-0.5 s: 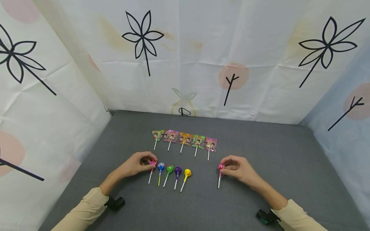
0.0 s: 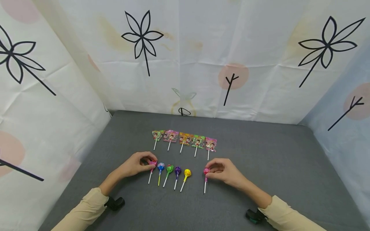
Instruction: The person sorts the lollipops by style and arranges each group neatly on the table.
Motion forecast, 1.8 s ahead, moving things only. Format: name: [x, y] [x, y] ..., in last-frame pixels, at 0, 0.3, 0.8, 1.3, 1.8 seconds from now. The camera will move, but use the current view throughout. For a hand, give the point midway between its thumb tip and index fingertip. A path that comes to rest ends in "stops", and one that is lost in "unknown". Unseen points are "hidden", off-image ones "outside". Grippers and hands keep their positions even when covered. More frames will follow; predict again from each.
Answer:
pink round lollipop: [206, 175] [201, 178] [197, 178] stops
right hand: [206, 174] [201, 176] [196, 177] [196, 178] [201, 172]

